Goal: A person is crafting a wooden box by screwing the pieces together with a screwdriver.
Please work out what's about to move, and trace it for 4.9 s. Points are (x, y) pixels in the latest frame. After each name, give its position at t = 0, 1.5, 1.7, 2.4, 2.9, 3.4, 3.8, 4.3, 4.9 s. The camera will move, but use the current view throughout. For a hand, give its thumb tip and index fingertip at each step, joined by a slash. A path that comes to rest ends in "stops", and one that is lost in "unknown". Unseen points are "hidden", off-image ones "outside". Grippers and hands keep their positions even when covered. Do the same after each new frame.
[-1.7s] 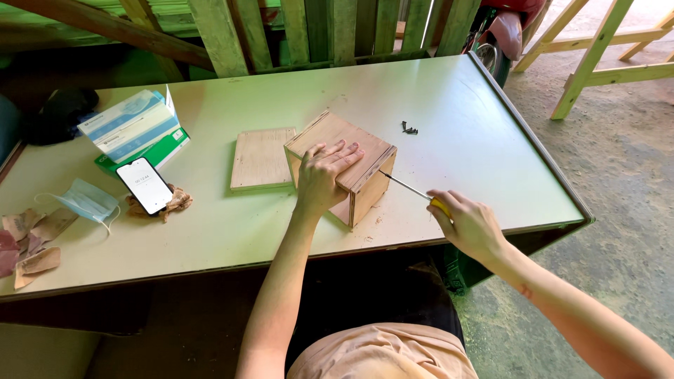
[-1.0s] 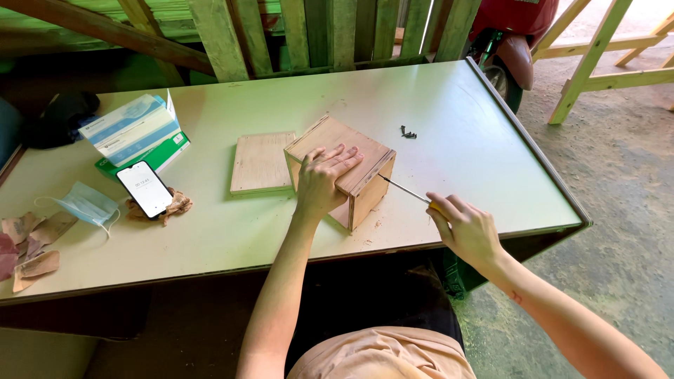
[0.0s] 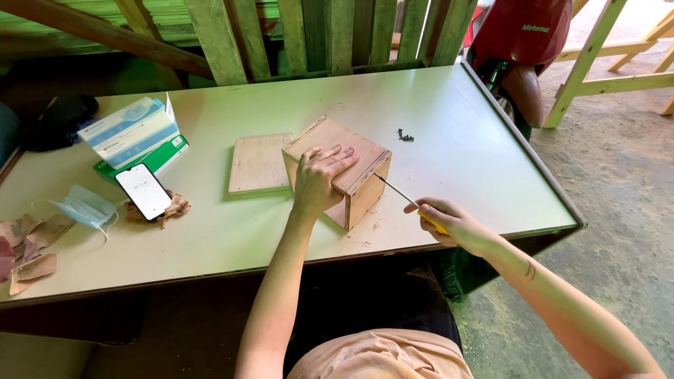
yellow-handled screwdriver: (421, 212) (422, 200) (416, 199) (421, 204) (420, 202) stops
right hand: (425, 207)/(407, 213) (420, 210)/(415, 194) (417, 206)/(409, 200) (417, 212)/(404, 210) (417, 215)/(420, 201) (421, 211)/(417, 197) (420, 209)/(411, 204) (421, 206)/(415, 203) (426, 209)/(419, 191)

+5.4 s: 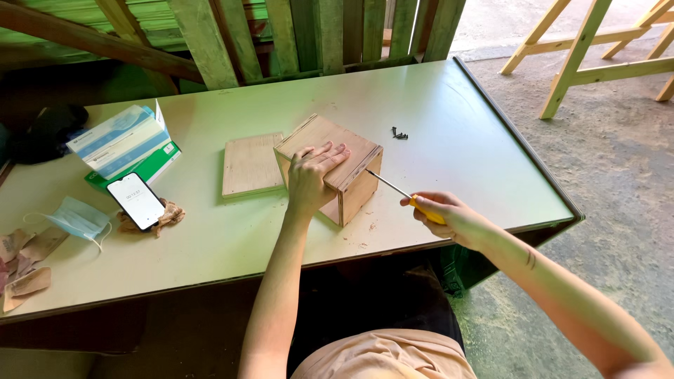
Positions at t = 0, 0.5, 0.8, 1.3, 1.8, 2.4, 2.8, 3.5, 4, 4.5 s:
right hand: (418, 201)/(402, 204) (414, 204)/(405, 191) (415, 205)/(409, 195) (414, 209)/(409, 191) (418, 195)/(407, 191) (419, 208)/(410, 190) (420, 199)/(413, 188) (420, 209)/(411, 187) (423, 197)/(407, 195) (416, 208)/(408, 193)

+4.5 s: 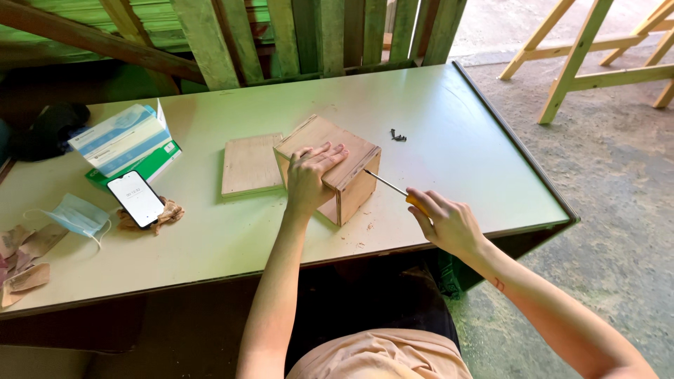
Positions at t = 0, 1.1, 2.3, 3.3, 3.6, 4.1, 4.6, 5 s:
right hand: (412, 208)/(405, 192) (414, 207)/(404, 191) (421, 192)/(404, 192) (419, 195)/(406, 193) (411, 211)/(406, 188) (415, 199)/(408, 187) (415, 203)/(409, 190) (420, 199)/(415, 187)

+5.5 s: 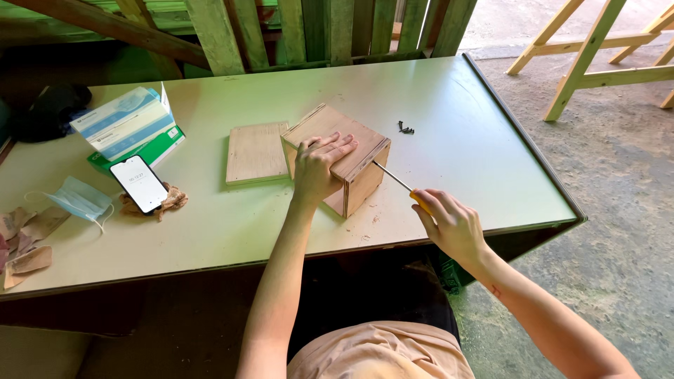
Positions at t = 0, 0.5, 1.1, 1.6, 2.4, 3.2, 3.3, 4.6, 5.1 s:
yellow-handled screwdriver: (415, 195) (419, 190) (416, 190) (417, 191) (416, 189) (447, 162) (447, 163) (451, 173) (451, 173)
left hand: (344, 164)/(359, 144) (343, 164)/(358, 145) (343, 165)/(358, 145) (343, 164)/(358, 145) (345, 165)/(357, 145) (349, 167)/(356, 146) (350, 170)/(355, 146) (287, 149)/(307, 130) (345, 127)/(315, 122)
right hand: (417, 206)/(413, 193) (430, 186)/(414, 184) (414, 199)/(410, 186) (418, 198)/(410, 184) (416, 200)/(405, 185) (445, 172)/(446, 164) (445, 172)/(446, 164) (394, 194)/(395, 181) (359, 201)/(379, 179)

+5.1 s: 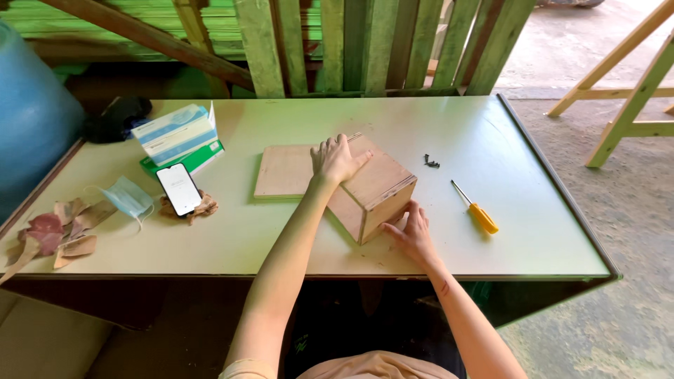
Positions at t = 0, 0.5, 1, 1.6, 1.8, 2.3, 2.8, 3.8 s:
open wooden box: (369, 189) (383, 192) (381, 204) (384, 203) (384, 203) (388, 202) (380, 203) (385, 194)
left hand: (373, 153)/(345, 145) (361, 153)/(354, 147) (340, 165)/(351, 160) (342, 169)/(350, 158) (342, 170)/(349, 159) (345, 189)/(344, 179) (338, 186)/(335, 166) (354, 190)/(343, 159)
right hand: (381, 225)/(402, 205) (390, 235)/(409, 199) (382, 244)/(438, 208) (380, 242)/(417, 210) (380, 242)/(415, 212) (425, 216)/(447, 198) (433, 192)/(419, 188) (430, 184)/(416, 178)

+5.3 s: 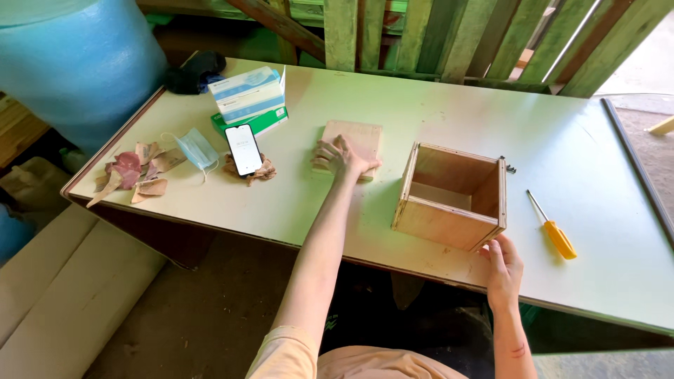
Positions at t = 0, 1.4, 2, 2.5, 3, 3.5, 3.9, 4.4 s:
flat plywood panel: (350, 148) (353, 134) (480, 144) (525, 98) (490, 129) (486, 133) (471, 136) (453, 167)
left hand: (380, 166)/(338, 137) (297, 131)/(363, 115) (425, 126)/(449, 129) (453, 114)/(458, 107) (429, 108)/(432, 106) (423, 130)/(427, 107) (421, 128)/(413, 106) (410, 150)/(406, 141)
right hand: (495, 241)/(488, 231) (509, 247)/(528, 226) (526, 164)/(523, 145) (556, 135)/(569, 120) (569, 154)/(554, 141) (550, 173)/(542, 157) (537, 172)/(525, 158) (505, 201)/(504, 187)

